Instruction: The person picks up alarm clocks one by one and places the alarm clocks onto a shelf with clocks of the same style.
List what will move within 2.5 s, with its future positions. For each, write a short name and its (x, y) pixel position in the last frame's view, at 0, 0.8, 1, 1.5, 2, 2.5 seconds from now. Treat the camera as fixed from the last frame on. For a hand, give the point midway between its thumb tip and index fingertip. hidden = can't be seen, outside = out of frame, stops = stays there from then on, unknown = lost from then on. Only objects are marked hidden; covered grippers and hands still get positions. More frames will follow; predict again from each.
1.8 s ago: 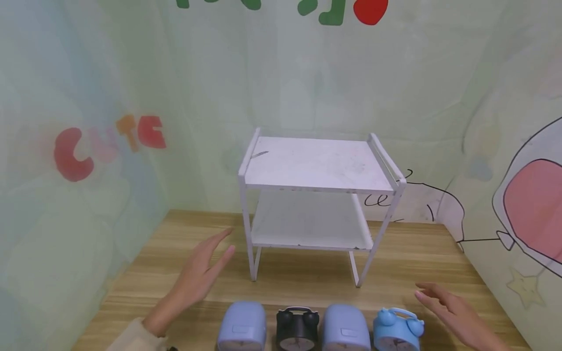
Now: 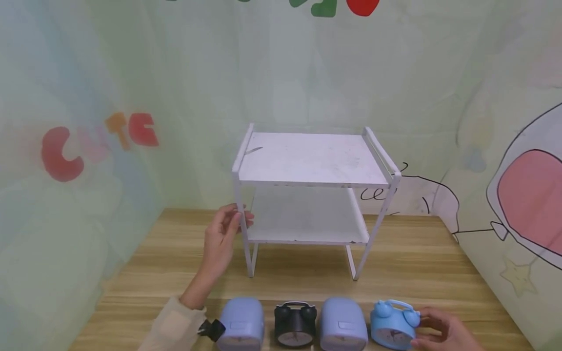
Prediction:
light blue twin-bell alarm clock: (394, 326) (395, 325) (395, 324) (398, 318) (395, 301) (376, 281)
right hand: (398, 327) (398, 326) (398, 325) (402, 317) (400, 300) (384, 278)

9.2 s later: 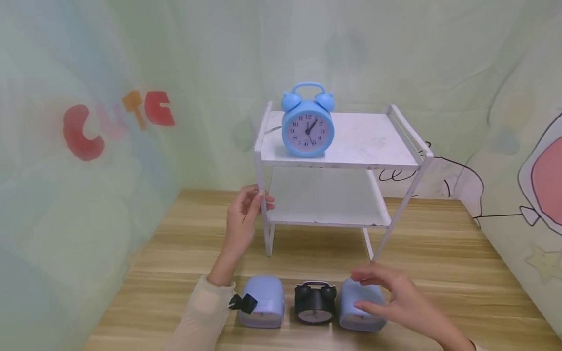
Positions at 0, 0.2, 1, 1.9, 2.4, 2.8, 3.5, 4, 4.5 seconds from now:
black twin-bell alarm clock: (314, 303) (314, 303) (314, 303) (315, 303) (313, 304) (314, 302) (336, 286) (365, 251) (379, 217)
right hand: (342, 288) (335, 288) (315, 290) (310, 300) (309, 298) (312, 294) (337, 274) (371, 239) (390, 206)

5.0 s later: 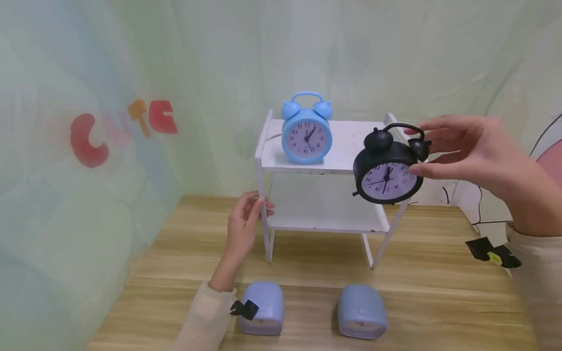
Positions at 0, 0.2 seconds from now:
black twin-bell alarm clock: (387, 169) (395, 154)
right hand: (401, 156) (407, 139)

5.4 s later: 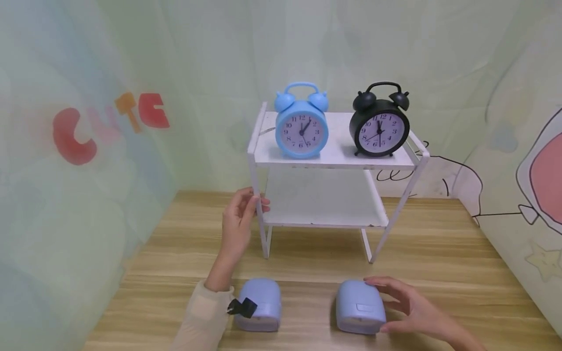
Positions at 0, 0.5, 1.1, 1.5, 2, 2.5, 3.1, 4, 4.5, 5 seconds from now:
lavender rounded square alarm clock: (361, 307) (361, 307) (361, 307) (360, 306) (357, 297) (339, 253) (313, 223) (293, 199) stops
right hand: (362, 300) (362, 299) (361, 299) (360, 299) (358, 289) (343, 246) (317, 216) (297, 184) stops

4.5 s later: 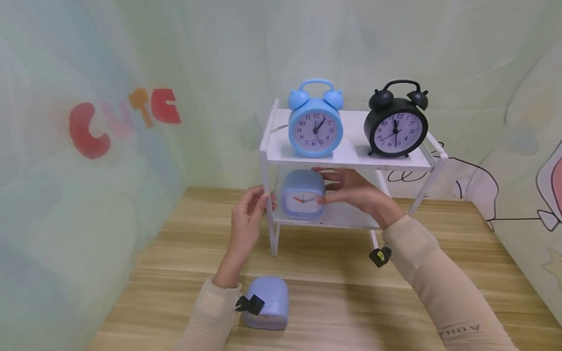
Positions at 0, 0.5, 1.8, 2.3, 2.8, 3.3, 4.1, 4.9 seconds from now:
lavender rounded square alarm clock: (266, 302) (266, 302) (266, 302) (266, 302) (267, 302) (267, 302) (278, 304) (332, 260)
right hand: (307, 180) (304, 182) (308, 260) (272, 289) (265, 298) (265, 298) (275, 296) (332, 255)

